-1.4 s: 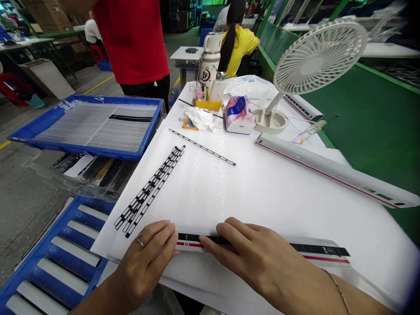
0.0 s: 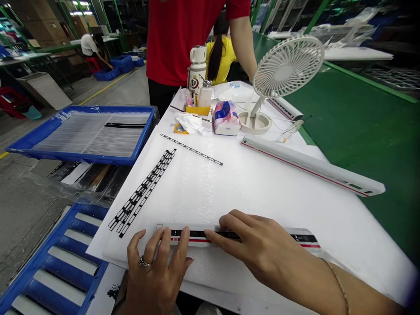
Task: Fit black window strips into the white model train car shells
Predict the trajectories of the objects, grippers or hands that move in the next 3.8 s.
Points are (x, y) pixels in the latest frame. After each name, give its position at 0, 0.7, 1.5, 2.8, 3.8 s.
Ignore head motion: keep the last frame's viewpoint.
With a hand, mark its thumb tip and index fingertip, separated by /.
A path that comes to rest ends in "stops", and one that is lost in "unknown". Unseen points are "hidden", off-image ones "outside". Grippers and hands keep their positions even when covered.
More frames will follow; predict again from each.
left hand: (187, 252)/(189, 231) (205, 259)/(204, 235) (229, 264)/(223, 235) (237, 263)/(236, 236) (256, 262)/(251, 235)
right hand: (231, 239)/(207, 233) (245, 242)/(220, 234) (249, 247)/(226, 236) (296, 244)/(263, 238) (304, 249)/(275, 242)

